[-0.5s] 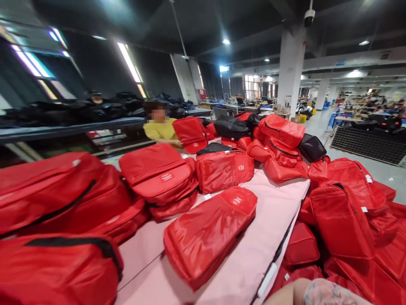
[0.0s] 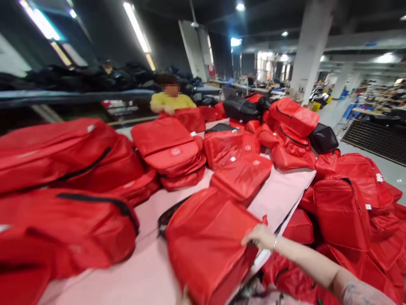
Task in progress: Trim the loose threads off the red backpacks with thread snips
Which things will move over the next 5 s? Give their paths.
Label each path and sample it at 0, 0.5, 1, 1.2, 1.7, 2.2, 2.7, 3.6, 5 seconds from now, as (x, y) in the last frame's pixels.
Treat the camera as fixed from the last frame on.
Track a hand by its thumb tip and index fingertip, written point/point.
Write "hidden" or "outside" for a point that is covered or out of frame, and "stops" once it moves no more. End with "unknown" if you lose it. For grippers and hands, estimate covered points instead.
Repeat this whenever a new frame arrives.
red backpack with plain pocket panel: (209, 244) (178, 274) (150, 297) (152, 295) (154, 298) (153, 299) outside (155, 294) (192, 262)
black thread snips: hidden hidden (236, 271) (231, 279) (225, 303) outside outside outside (246, 247)
right hand: (252, 244)/(242, 249) (234, 254)/(223, 261) (230, 280)/(232, 275) (229, 291)/(225, 281) outside/(225, 304) outside outside outside/(225, 304) (240, 258)/(241, 245)

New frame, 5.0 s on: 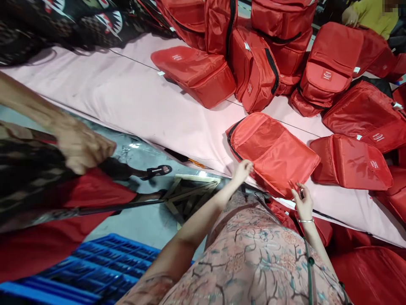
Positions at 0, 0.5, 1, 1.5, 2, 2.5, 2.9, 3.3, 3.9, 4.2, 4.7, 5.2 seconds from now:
red backpack with plain pocket panel: (273, 154) (272, 151) (272, 146) (263, 144) stops
black thread snips: (300, 191) (298, 187) (299, 174) (299, 162) (262, 180) (265, 176) (261, 181) (258, 184) (257, 184) (251, 184) (248, 184) (255, 182)

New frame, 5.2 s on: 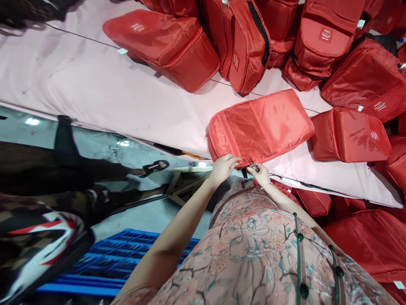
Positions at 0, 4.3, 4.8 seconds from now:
black thread snips: (255, 167) (268, 167) (262, 167)
left hand: (238, 163)/(241, 161) (220, 130)/(218, 127) (244, 152)/(238, 154)
right hand: (250, 166)/(251, 169) (260, 169)/(267, 176) (260, 165)/(259, 163)

